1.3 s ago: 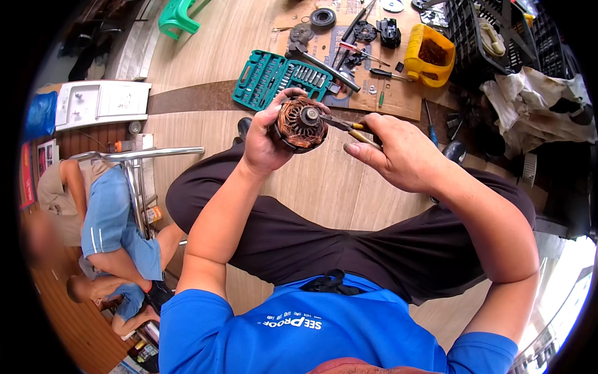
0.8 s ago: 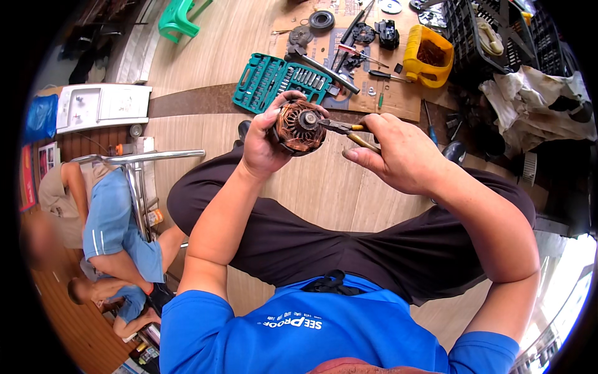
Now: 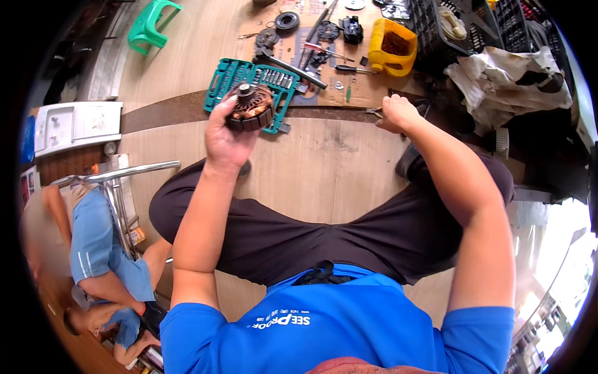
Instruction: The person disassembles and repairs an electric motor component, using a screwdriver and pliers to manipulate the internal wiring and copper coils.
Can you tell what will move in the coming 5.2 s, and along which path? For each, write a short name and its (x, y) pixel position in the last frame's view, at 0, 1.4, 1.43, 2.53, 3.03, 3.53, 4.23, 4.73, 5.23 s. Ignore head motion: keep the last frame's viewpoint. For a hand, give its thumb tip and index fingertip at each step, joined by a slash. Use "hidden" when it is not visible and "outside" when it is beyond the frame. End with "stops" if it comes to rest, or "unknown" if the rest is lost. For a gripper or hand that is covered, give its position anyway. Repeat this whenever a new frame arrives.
copper-wound motor armature: (249, 108) (250, 156) (252, 156) (205, 160) (219, 190) (236, 194) (228, 169) (213, 150) (202, 143)
left hand: (232, 98)/(249, 82) (240, 139)/(239, 129) (241, 140)/(239, 129) (174, 164)/(199, 133) (183, 184)/(206, 160) (230, 202)/(207, 120) (209, 157)/(216, 125) (173, 145)/(210, 125) (176, 143)/(196, 126)
right hand: (384, 119)/(391, 105) (275, 146)/(274, 143) (276, 146)/(276, 143) (258, 125)/(249, 133) (250, 170)/(255, 158) (261, 158)/(267, 148) (261, 144)/(265, 134) (264, 120)/(267, 120) (269, 114)/(272, 115)

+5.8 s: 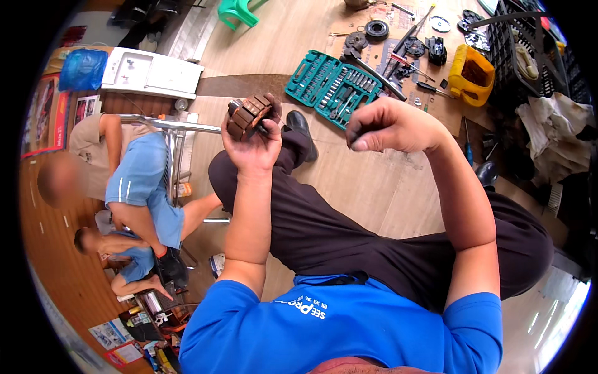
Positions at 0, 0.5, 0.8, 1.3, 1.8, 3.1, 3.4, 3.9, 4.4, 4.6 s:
copper-wound motor armature: (249, 117) (254, 123) (296, 139) (332, 119) (390, 145) (388, 134) (382, 130) (341, 116) (362, 122) (369, 125)
thin copper wire strand: hidden hidden (334, 151) hidden hidden (438, 129) (442, 113) (424, 144) (405, 171) (398, 181)
left hand: (225, 118)/(244, 98) (225, 124)/(245, 98) (273, 137)/(292, 105) (307, 102)/(328, 93) (372, 118)/(395, 122) (372, 114)/(386, 111) (364, 114)/(374, 109) (322, 110)/(331, 101) (343, 108)/(355, 100) (350, 109)/(362, 102)
right hand: (355, 149)/(356, 146) (365, 143)/(370, 134) (348, 146)/(339, 108) (348, 117)/(339, 105) (405, 165)/(404, 133) (460, 136)/(466, 140) (469, 117)/(467, 113) (454, 173)/(463, 177) (432, 163)/(439, 135) (399, 161)/(407, 142)

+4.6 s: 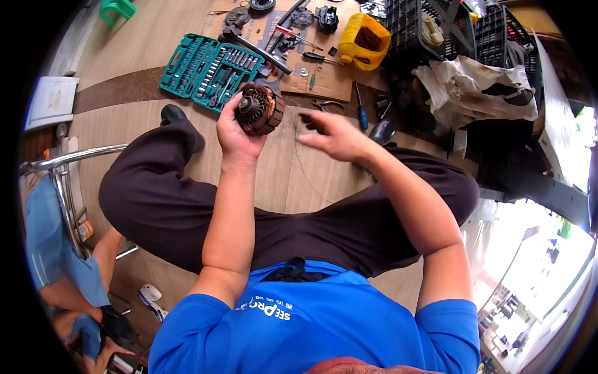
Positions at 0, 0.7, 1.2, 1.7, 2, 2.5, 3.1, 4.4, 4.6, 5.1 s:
copper-wound motor armature: (259, 109) (208, 103) (216, 105) (239, 109) (256, 110) (263, 107) (238, 101) (207, 102) (218, 100) (270, 114)
thin copper wire strand: (301, 164) (376, 92) (377, 100) (356, 96) (338, 94) (291, 91) hidden (350, 79) (355, 84) (369, 97)
left hand: (235, 95)/(249, 84) (185, 96)/(203, 78) (195, 94)/(212, 79) (218, 93)/(232, 81) (231, 94)/(253, 83) (242, 92)/(265, 82) (217, 91)/(225, 87) (177, 103)/(195, 86) (189, 102)/(199, 84) (257, 117)/(262, 83)
right hand: (300, 143)/(303, 120) (410, 93)/(418, 99) (422, 106)/(431, 116) (378, 117)/(381, 83) (286, 121)/(284, 123) (300, 99)/(301, 99) (320, 142)/(321, 143) (385, 84)/(384, 80) (384, 103)/(379, 86) (289, 143)/(282, 121)

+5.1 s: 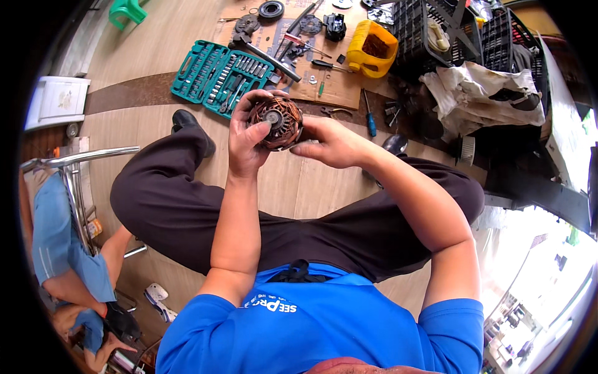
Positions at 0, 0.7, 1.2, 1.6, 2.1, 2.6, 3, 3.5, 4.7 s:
copper-wound motor armature: (277, 122) (255, 110) (267, 113) (215, 111) (225, 104) (259, 97) (296, 114) (285, 119) (277, 99)
thin copper wire strand: (375, 105) (395, 128) hidden hidden hidden hidden hidden hidden hidden
left hand: (263, 126)/(269, 93) (240, 104)/(238, 91) (264, 106)/(255, 91) (192, 107)/(198, 105) (198, 101)/(209, 90) (241, 98)/(242, 79) (284, 113)/(285, 86) (278, 115)/(276, 89) (260, 97)/(265, 85)
right hand: (295, 151)/(289, 129) (320, 157)/(322, 157) (387, 68)/(384, 63) (362, 161)/(361, 159) (475, 135)/(478, 132) (480, 191)/(482, 177) (340, 134)/(345, 98) (323, 140)/(333, 144) (334, 166)/(332, 146)

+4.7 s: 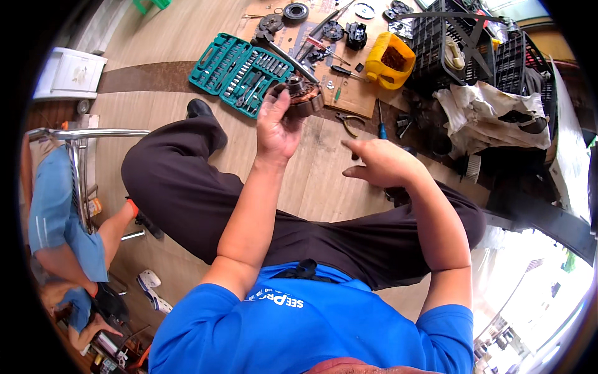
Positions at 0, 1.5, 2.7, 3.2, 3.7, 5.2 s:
copper-wound motor armature: (301, 97) (315, 103) (313, 102) (319, 118) (318, 117) (311, 107)
left hand: (284, 93)/(290, 82) (311, 114)/(308, 83) (297, 103)/(309, 87) (302, 101)/(318, 106) (300, 98)/(321, 105) (288, 101)/(298, 85)
right hand: (348, 169)/(347, 149) (343, 144)/(343, 131) (358, 129)/(365, 132) (367, 121)/(370, 123) (371, 122)/(372, 122) (369, 136)/(375, 136)

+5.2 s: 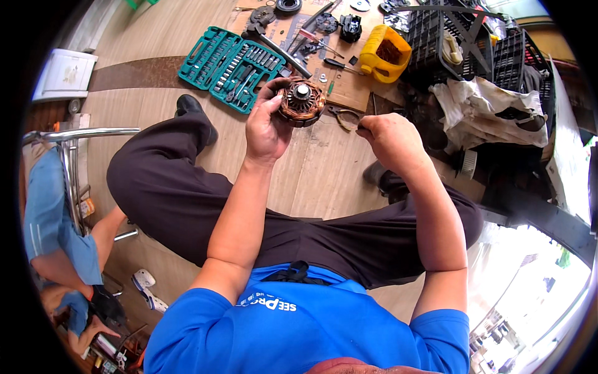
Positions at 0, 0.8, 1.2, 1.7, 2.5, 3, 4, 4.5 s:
copper-wound motor armature: (302, 102) (295, 103) (302, 106) (307, 108) (322, 107) (325, 113) (322, 123) (324, 120)
left hand: (277, 96)/(287, 79) (270, 98)/(281, 81) (279, 98)/(293, 82) (284, 97)/(300, 84) (297, 99)/(314, 96) (300, 96)/(319, 105) (303, 98)/(327, 115) (300, 98)/(322, 110)
right hand: (362, 132)/(369, 132) (355, 133)/(365, 128) (347, 136)/(351, 116) (333, 134)/(338, 114) (345, 115)/(354, 124) stops

